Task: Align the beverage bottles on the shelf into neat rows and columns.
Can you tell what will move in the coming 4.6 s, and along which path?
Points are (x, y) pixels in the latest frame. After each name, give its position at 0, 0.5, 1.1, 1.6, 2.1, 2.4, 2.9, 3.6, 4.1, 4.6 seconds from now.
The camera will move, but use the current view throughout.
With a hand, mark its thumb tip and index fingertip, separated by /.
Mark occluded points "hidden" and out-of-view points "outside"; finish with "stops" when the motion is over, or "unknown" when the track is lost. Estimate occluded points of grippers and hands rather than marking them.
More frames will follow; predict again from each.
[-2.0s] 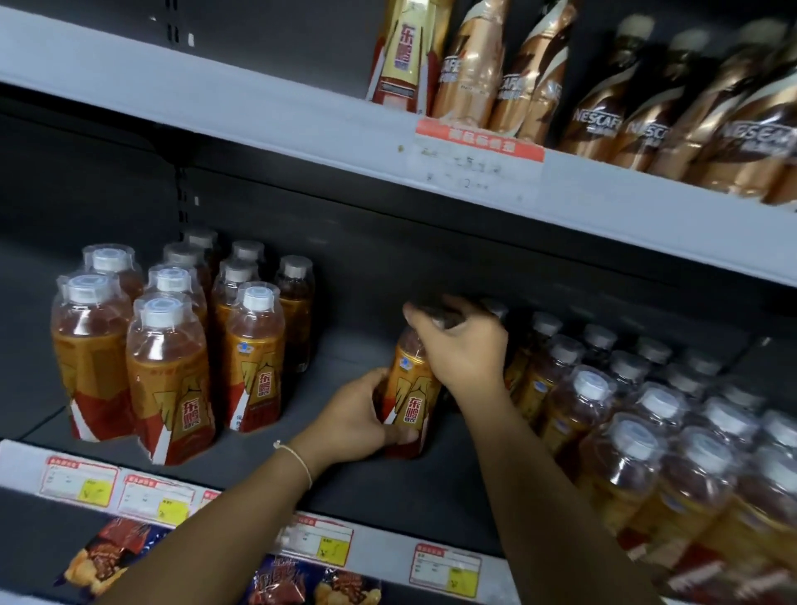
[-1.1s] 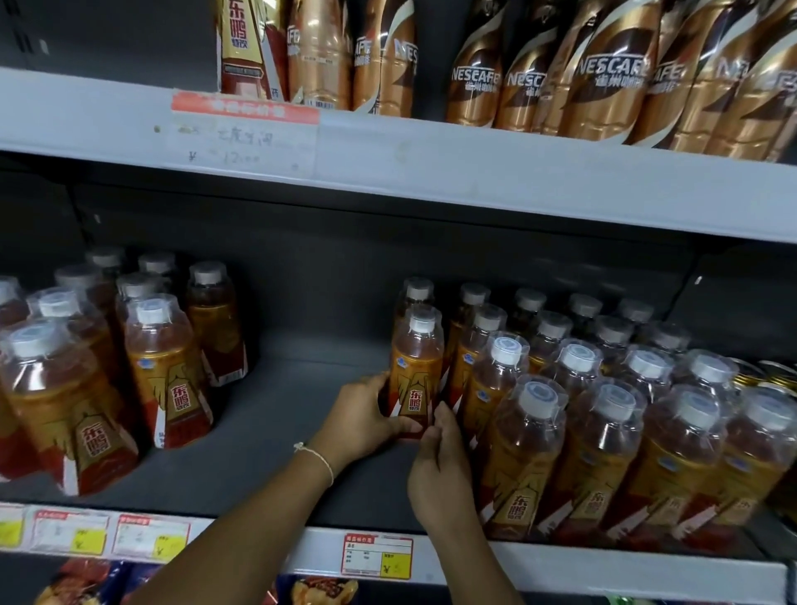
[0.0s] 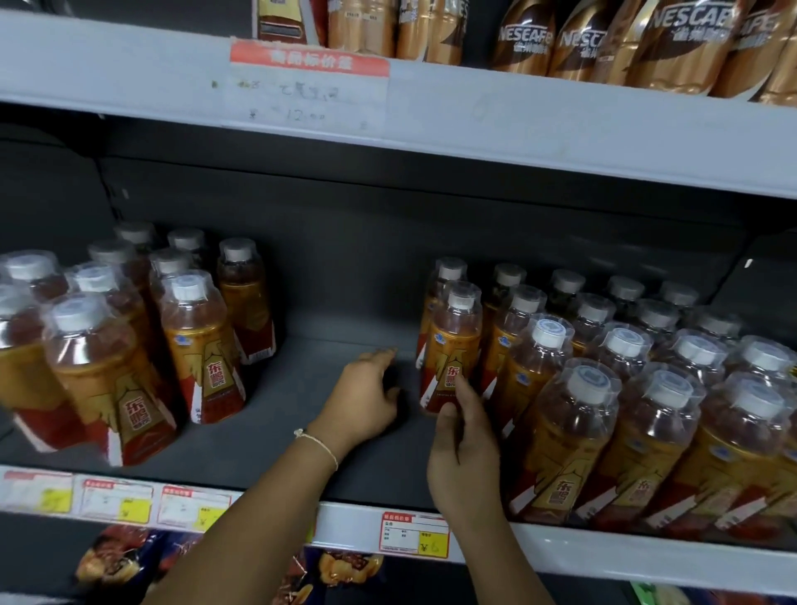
amber energy drink bottle: (203, 348) (203, 348) (231, 354) (375, 387) (449, 388) (464, 387) stops
left hand: (391, 387)/(392, 346) (194, 407)/(187, 346) (192, 397)/(183, 353) (376, 398)/(364, 352) (447, 394)/(438, 351) (452, 420)/(444, 377) (447, 431)/(435, 384) (384, 418)/(387, 388) (72, 416)/(49, 395) (119, 404)/(99, 378)
right hand: (446, 405)/(455, 368) (243, 379)/(259, 339) (205, 402)/(227, 356) (351, 436)/(367, 388) (435, 474)/(476, 420) (447, 479)/(482, 421) (442, 498)/(489, 419) (449, 504)/(465, 427) (233, 446)/(233, 396) (177, 431)/(157, 380)

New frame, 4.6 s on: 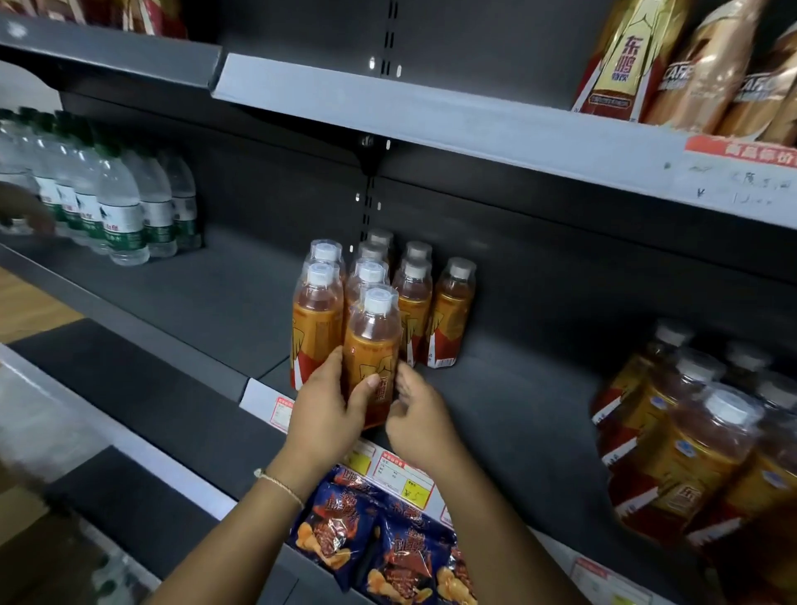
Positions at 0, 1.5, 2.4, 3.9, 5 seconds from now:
amber energy drink bottle: (687, 464) (687, 464) (687, 464) (692, 403) (692, 431)
amber energy drink bottle: (371, 355) (702, 511) (710, 515) (720, 517) (720, 517)
left hand: (375, 373)/(359, 347) (669, 529)/(664, 478) (670, 568)/(660, 479) (754, 420)/(717, 377) (629, 553)/(617, 475)
right hand: (394, 408)/(383, 360) outside/(712, 545) outside/(727, 566) outside/(721, 573) outside/(739, 600)

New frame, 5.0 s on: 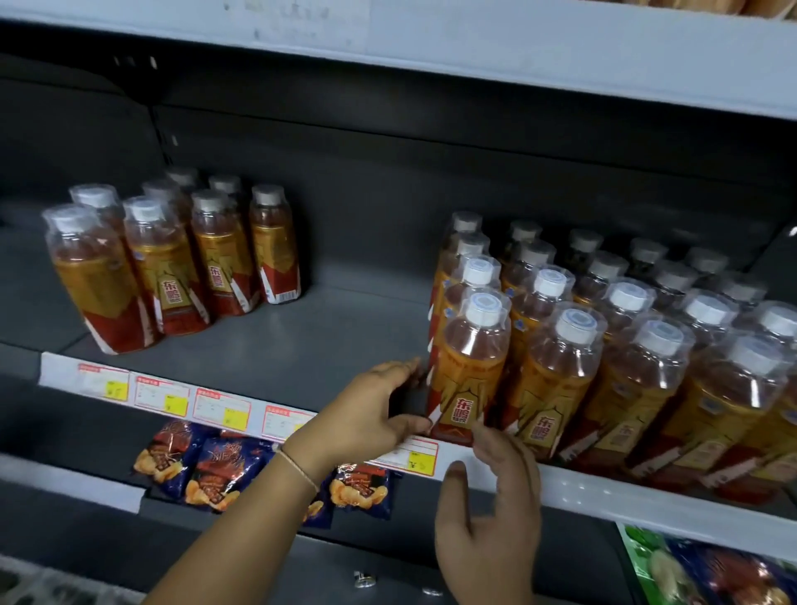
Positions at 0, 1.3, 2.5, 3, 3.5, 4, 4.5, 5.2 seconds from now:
amber energy drink bottle: (275, 244) (294, 253) (407, 254) (410, 256) (418, 225) stops
amber energy drink bottle: (223, 254) (223, 254) (223, 254) (223, 254) (223, 254) (228, 254) (232, 260) (351, 287)
left hand: (423, 417)/(421, 357) (238, 298)/(239, 263) (401, 277)/(395, 264) (403, 277)/(393, 261) (249, 265)/(260, 253) (197, 322)/(197, 270) (204, 312)/(199, 274) (343, 310)/(345, 288)
right hand: (453, 467)/(471, 425) (290, 289)/(310, 262) (374, 341)/(412, 295) (377, 341)/(415, 292) (327, 303)/(348, 276) (228, 300)/(239, 267) (251, 308)/(256, 277) (359, 328)/(361, 293)

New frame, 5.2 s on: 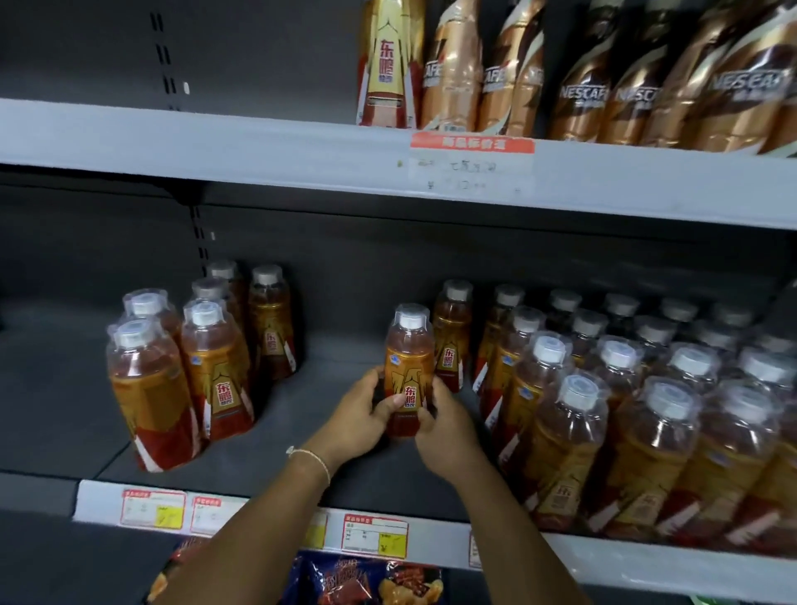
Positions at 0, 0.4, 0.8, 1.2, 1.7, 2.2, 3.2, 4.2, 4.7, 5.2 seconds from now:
amber energy drink bottle: (407, 369) (439, 361) (453, 360) (453, 360) (456, 337) stops
amber energy drink bottle: (217, 369) (217, 369) (217, 369) (217, 369) (217, 369) (216, 360) (400, 399) (462, 393) stops
left hand: (401, 394)/(399, 370) (425, 388)/(422, 360) (437, 389)/(429, 357) (438, 388)/(428, 357) (322, 377)/(328, 349) (181, 424)/(190, 366) (388, 408)/(387, 377) (443, 438)/(429, 400) (441, 435)/(430, 393) (436, 431)/(427, 393)
right hand: (418, 410)/(414, 373) (443, 429)/(450, 384) (446, 434)/(466, 382) (444, 435)/(468, 381) (398, 413)/(396, 375) (218, 423)/(244, 369) (404, 452)/(413, 396) (452, 488)/(486, 420) (453, 487)/(484, 418) (457, 488)/(475, 419)

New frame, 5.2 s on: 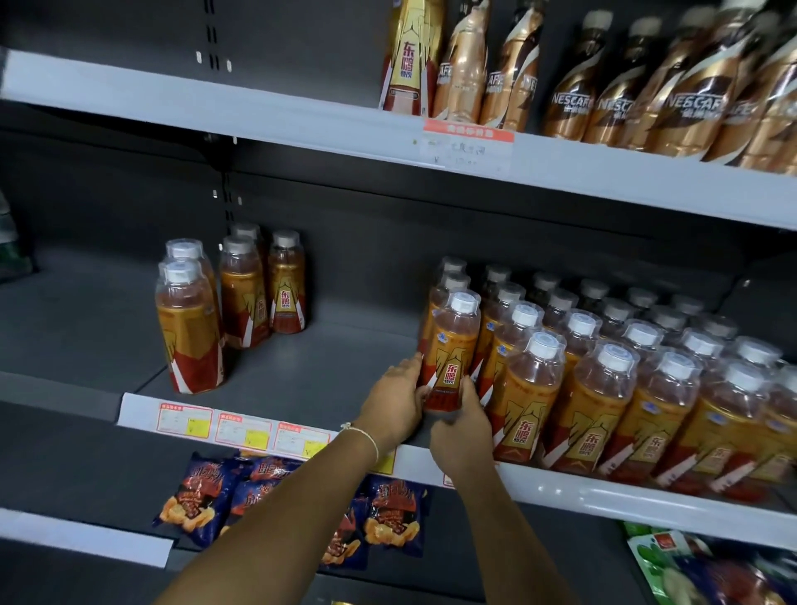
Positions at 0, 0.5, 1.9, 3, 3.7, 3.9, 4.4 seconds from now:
amber energy drink bottle: (452, 351) (451, 318) stops
amber energy drink bottle: (189, 327) (189, 327) (369, 362) (454, 380) (458, 381) (457, 380) (456, 366)
left hand: (425, 380)/(420, 350) (225, 335)/(239, 308) (358, 383)/(357, 364) (435, 410)/(425, 371) (443, 423)/(428, 373) (442, 425)/(427, 380) (346, 373)/(352, 351)
right hand: (439, 424)/(459, 372) (325, 368)/(323, 338) (366, 397)/(373, 366) (451, 456)/(468, 416) (454, 462)/(469, 418) (454, 470)/(467, 421) (401, 420)/(404, 385)

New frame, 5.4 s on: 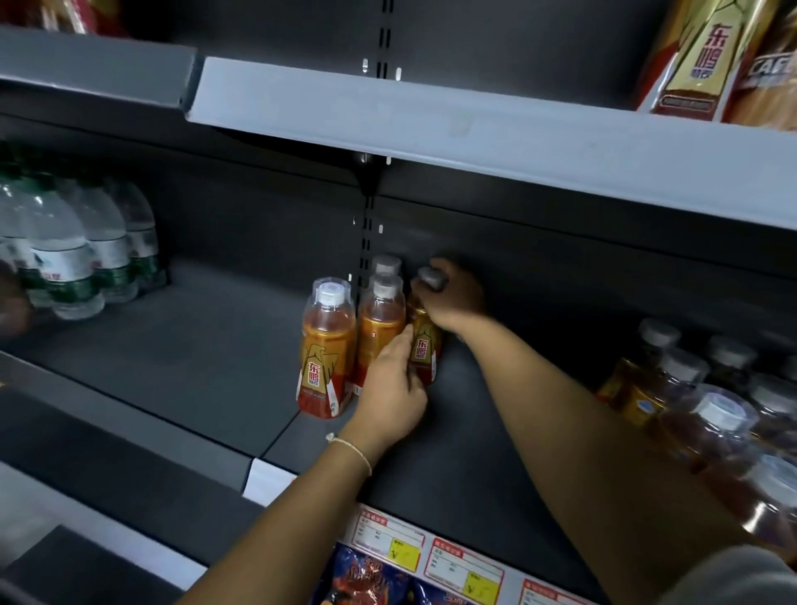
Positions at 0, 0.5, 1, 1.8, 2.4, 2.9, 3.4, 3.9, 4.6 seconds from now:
amber energy drink bottle: (425, 327) (489, 357) (540, 359) (555, 356) (564, 358) stops
amber energy drink bottle: (380, 327) (380, 327) (380, 327) (380, 327) (380, 327) (380, 327) (382, 329) (427, 364) (538, 396)
left hand: (407, 371)/(407, 322) (481, 390)/(451, 340) (528, 402)/(520, 371) (544, 404)/(530, 368) (552, 406)/(539, 371) (445, 371)/(450, 338) (368, 383)/(378, 333) (430, 365)/(416, 339) (541, 390)/(543, 367)
right hand: (410, 281)/(430, 263) (486, 306)/(514, 284) (555, 349)/(571, 337) (565, 410)/(574, 390) (567, 408)/(582, 389) (528, 393)/(532, 376) (366, 383)/(383, 355) (402, 392)/(429, 382) (525, 437)/(556, 405)

